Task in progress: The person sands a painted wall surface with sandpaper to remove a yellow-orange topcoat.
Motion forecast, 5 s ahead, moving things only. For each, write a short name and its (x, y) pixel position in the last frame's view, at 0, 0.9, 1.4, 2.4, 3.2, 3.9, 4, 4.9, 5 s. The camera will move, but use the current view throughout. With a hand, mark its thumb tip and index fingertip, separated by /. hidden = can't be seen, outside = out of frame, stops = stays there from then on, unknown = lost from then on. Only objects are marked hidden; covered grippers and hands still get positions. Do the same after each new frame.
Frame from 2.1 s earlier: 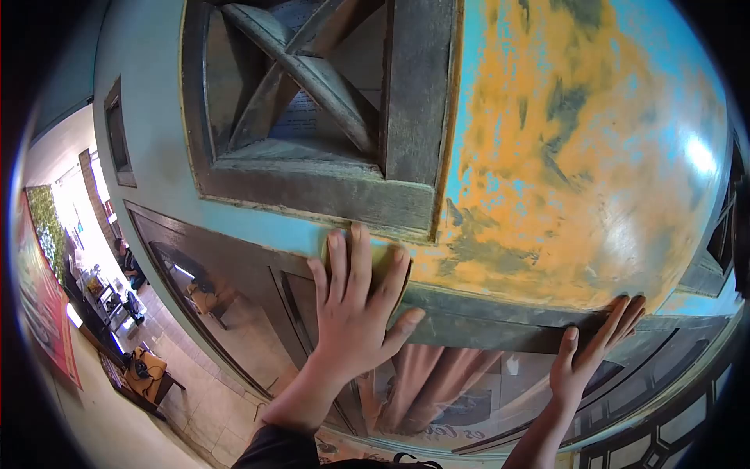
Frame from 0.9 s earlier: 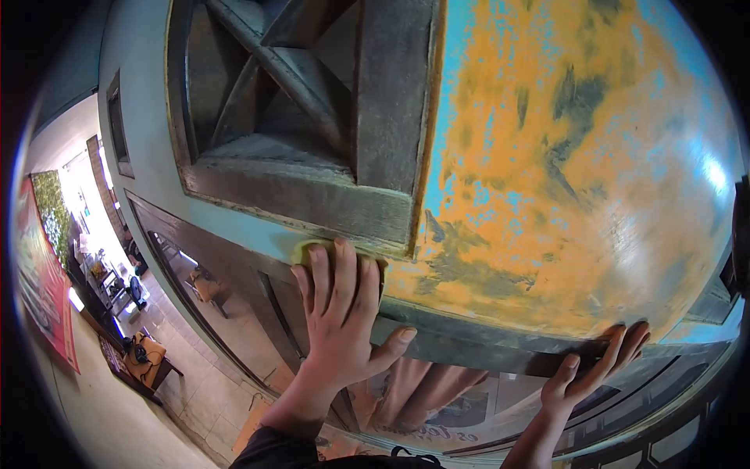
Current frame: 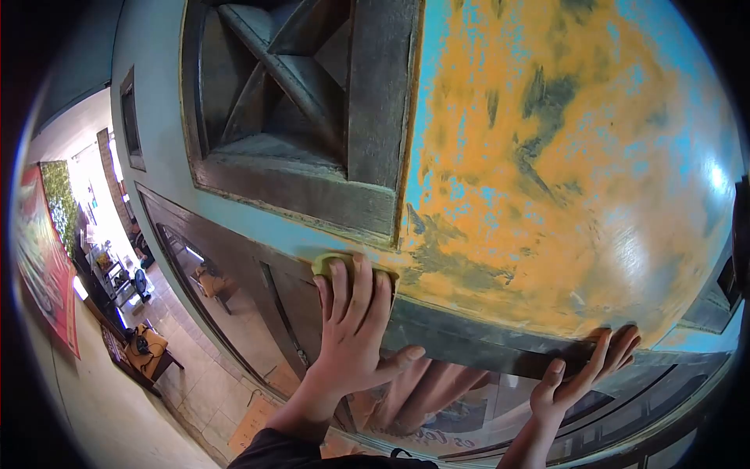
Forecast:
olive-green sandpaper sheet: (355, 277) (373, 260) (390, 283) (380, 281) (342, 274) (332, 248) (331, 244) (299, 237) (303, 242)
left hand: (419, 345)/(373, 267) (442, 334)/(396, 252) (451, 344)/(409, 268) (445, 344)/(405, 272) (415, 328)/(366, 264) unknown

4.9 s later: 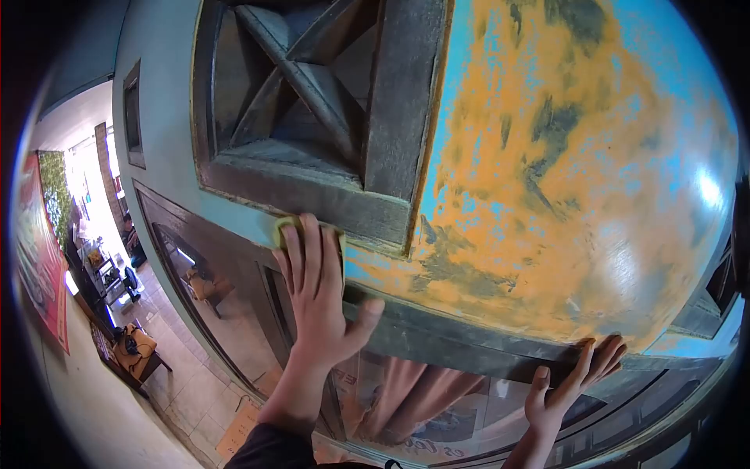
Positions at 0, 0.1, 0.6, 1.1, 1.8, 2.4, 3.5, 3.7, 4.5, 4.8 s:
olive-green sandpaper sheet: (309, 243) (313, 247) (299, 244) (304, 257) (284, 244) (399, 281) (637, 237) (564, 267) (616, 275) (609, 290)
left hand: (386, 302)/(330, 237) (388, 303)/(332, 236) (372, 298)/(316, 235) (369, 307)/(310, 238) (350, 293)/(294, 230) (453, 346)/(439, 281) (469, 280)/(478, 233) (464, 260)/(481, 205) (461, 263)/(484, 208) (471, 267)/(494, 207)

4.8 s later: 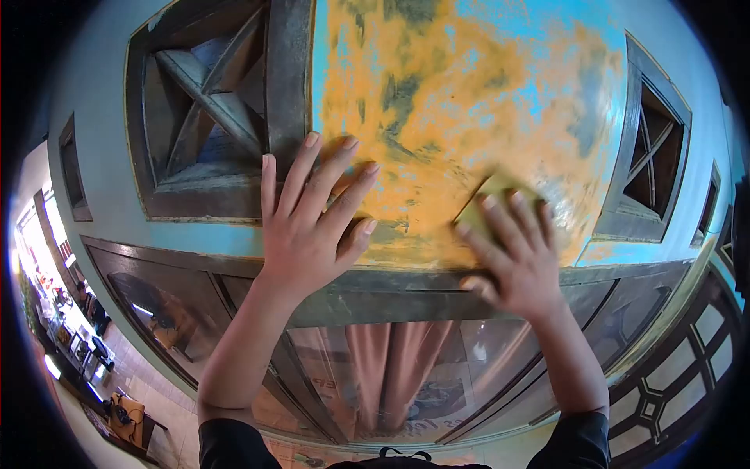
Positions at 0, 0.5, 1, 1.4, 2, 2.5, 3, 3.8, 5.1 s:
olive-green sandpaper sheet: (502, 211) (538, 169) (511, 182) (511, 180) (494, 200) (499, 178) (500, 175) (481, 229) (556, 247)
left hand: (365, 218)/(370, 168) (394, 207)/(397, 148) (392, 209)/(396, 150) (394, 212)/(394, 148) (396, 214)/(394, 151) unknown
right hand: (462, 279)/(463, 222) (479, 235)/(497, 169) (458, 266)/(462, 195) (466, 259)/(465, 192) (456, 279)/(446, 215) (458, 269)/(449, 206) (466, 263)/(452, 198) (447, 297)/(442, 239) (509, 283)/(525, 245)

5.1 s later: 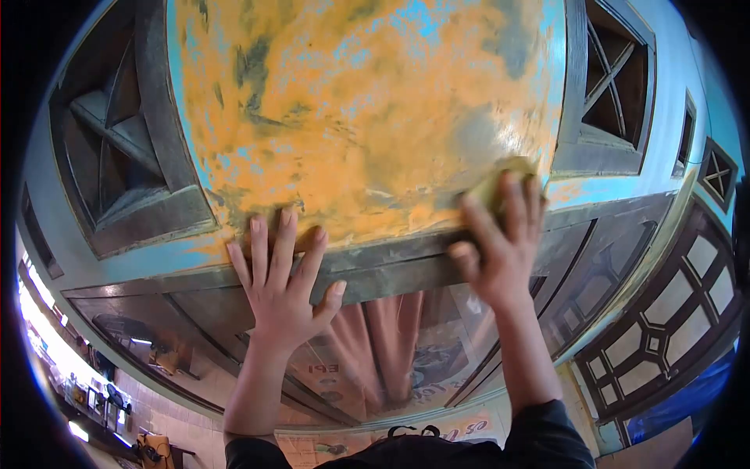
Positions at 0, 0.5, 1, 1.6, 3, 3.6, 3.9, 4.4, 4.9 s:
olive-green sandpaper sheet: (504, 193) (473, 217) (529, 198) (572, 197) hidden (565, 183) (559, 162) (542, 151) (524, 7)
left hand: (335, 278)/(321, 229) (344, 281)/(316, 236) (347, 277)/(320, 236) (418, 282)/(395, 239) (431, 283)/(416, 249) (384, 177)/(376, 104) (382, 150)/(379, 75) (398, 157)/(380, 78) (311, 129)/(297, 38)
right hand: (451, 245)/(464, 197) (422, 269)/(430, 227) (476, 237)/(490, 199) (525, 230)/(546, 193) unknown

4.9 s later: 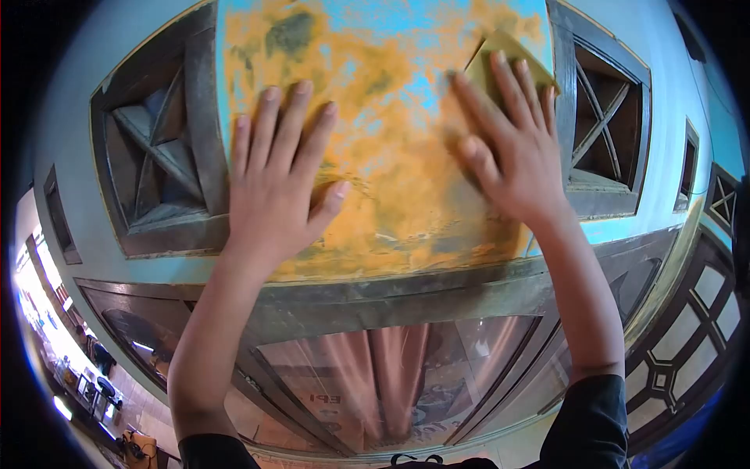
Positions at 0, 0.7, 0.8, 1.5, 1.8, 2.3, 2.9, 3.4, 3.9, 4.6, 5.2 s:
olive-green sandpaper sheet: (507, 77) (424, 122) (418, 129) (417, 116) (396, 138) (411, 125) (425, 139) (413, 122) (415, 95) (419, 90) (400, 135)
left hand: (334, 181)/(326, 107) (313, 225)/(309, 155) (314, 223)/(309, 154) (329, 228)/(310, 151) (340, 250)/(300, 150) (332, 250)/(295, 154) (300, 217)/(299, 154) (307, 220)/(300, 152) stops
right hand: (453, 146)/(457, 79) (373, 223)/(378, 140) (380, 219)/(380, 140) (370, 218)/(374, 135) (359, 232)/(356, 152) (370, 214)/(366, 147) (395, 215)/(383, 164) (386, 205)/(372, 153) (385, 172)/(373, 119) (386, 166)/(379, 103) (364, 220)/(355, 158)

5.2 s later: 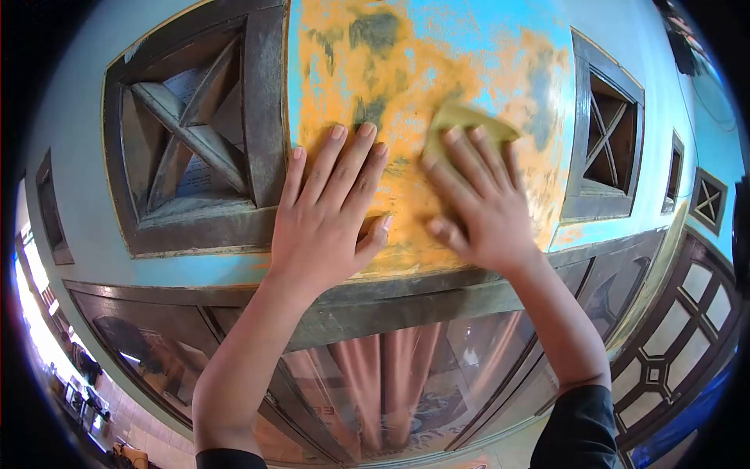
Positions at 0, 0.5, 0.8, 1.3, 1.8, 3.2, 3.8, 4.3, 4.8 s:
olive-green sandpaper sheet: (471, 141) (487, 146) (457, 179) (515, 130) (445, 208) (462, 253) (439, 255) (396, 250) (379, 251)
right hand: (432, 215)/(428, 157) (449, 214)/(446, 157) (437, 241)/(427, 185) (467, 210)/(467, 142) (424, 279)/(407, 215) (418, 312)/(419, 265) (411, 315)/(400, 276) (373, 313)/(346, 275) (374, 316)/(339, 280)

